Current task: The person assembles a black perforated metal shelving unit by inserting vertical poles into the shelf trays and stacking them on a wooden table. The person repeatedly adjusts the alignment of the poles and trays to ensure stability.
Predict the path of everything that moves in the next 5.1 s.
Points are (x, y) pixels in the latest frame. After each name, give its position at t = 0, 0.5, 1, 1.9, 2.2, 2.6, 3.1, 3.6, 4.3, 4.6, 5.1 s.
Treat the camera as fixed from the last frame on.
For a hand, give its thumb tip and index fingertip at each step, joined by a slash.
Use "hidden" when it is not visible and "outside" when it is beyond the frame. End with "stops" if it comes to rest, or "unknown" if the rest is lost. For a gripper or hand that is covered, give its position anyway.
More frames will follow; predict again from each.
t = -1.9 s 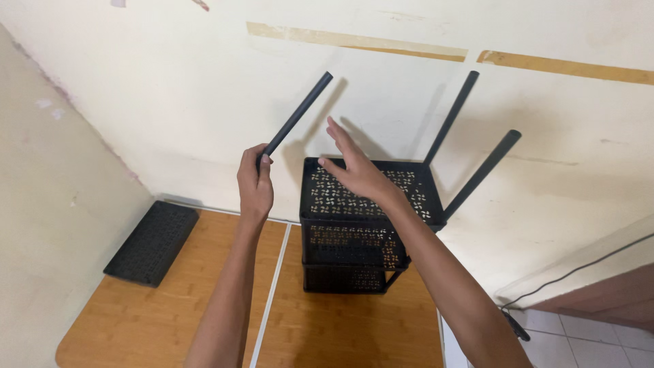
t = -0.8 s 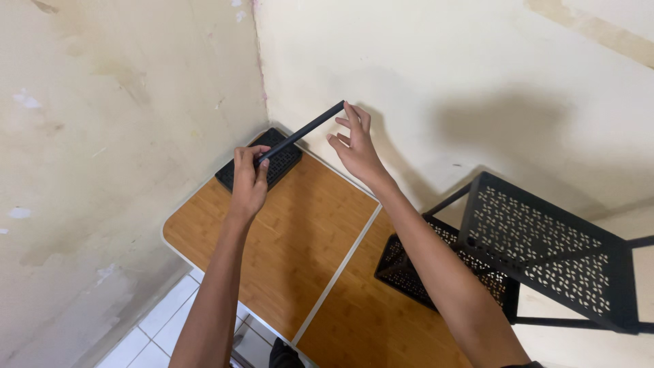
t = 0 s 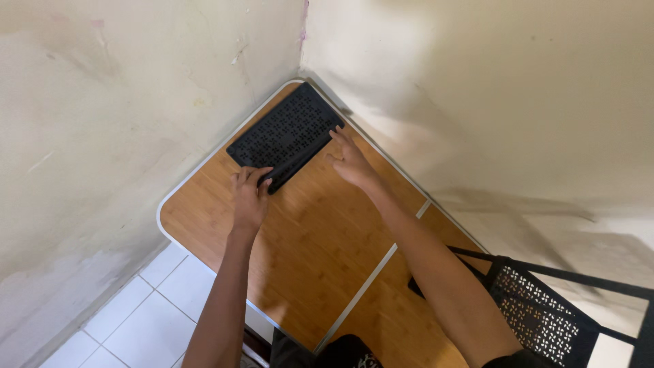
loose black pole: (300, 156) (307, 157) (305, 154) (305, 138) stops
black perforated shelving unit: (557, 317) (557, 317) (557, 317) (557, 317) (557, 317) (557, 317) (549, 265) (560, 264) (564, 272) (561, 268) (557, 281)
left hand: (268, 182)/(271, 170) (278, 169)/(279, 159) (280, 168)/(282, 157) (335, 122)/(339, 99) (434, 139)/(447, 112) (628, 228)/outside (610, 262)/(647, 242) (626, 274)/(646, 251) (589, 260)/outside (582, 251)/(621, 208) (616, 250)/(630, 228)
right hand: (325, 157)/(331, 131) (314, 161)/(316, 133) (316, 162)/(318, 131) (366, 124)/(367, 82) (445, 149)/(464, 104) (618, 233)/outside (651, 297)/outside outside outside outside outside

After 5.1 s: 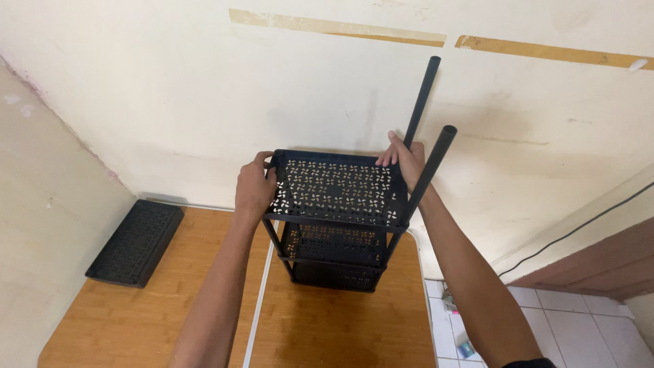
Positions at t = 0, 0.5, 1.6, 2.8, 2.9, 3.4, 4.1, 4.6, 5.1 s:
black perforated shelving unit: (336, 213) (298, 209) (308, 204) (310, 206) (312, 206) (322, 212) (318, 236) (312, 234) (316, 225)
left hand: (271, 169)/(271, 155) (232, 172)/(226, 158) (267, 166)/(243, 144) (293, 170)/(285, 150) (296, 169)/(287, 148) (297, 180)/(292, 167) (264, 143)/(285, 144) (262, 130)/(279, 158) (274, 150)/(284, 166)
right hand: (392, 132)/(394, 160) (365, 137)/(365, 169) (369, 169)/(358, 194) (344, 198)/(334, 185) (345, 201)/(338, 186) (353, 209)/(345, 190) (352, 168)/(352, 160) (373, 136)/(357, 156) (366, 164)/(352, 175)

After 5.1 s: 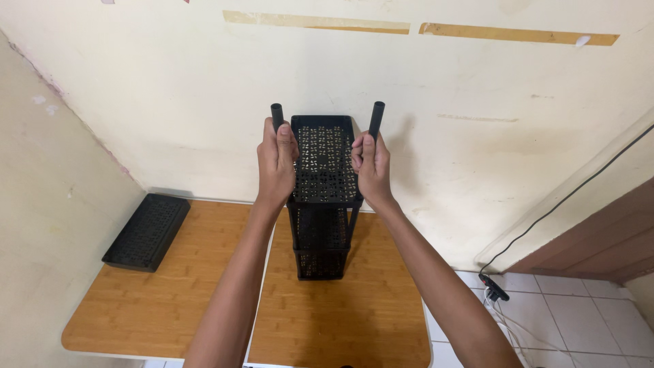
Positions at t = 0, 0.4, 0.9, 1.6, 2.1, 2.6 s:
left hand: (283, 123)/(293, 139) (295, 145)/(300, 148) (301, 190)/(302, 169) (302, 188)/(303, 176) (278, 177)/(274, 167) (266, 159)/(266, 149)
right hand: (367, 137)/(355, 149) (359, 161)/(353, 167) (335, 202)/(345, 155) (338, 203)/(360, 152) (316, 203)/(328, 165) (303, 222)/(308, 199)

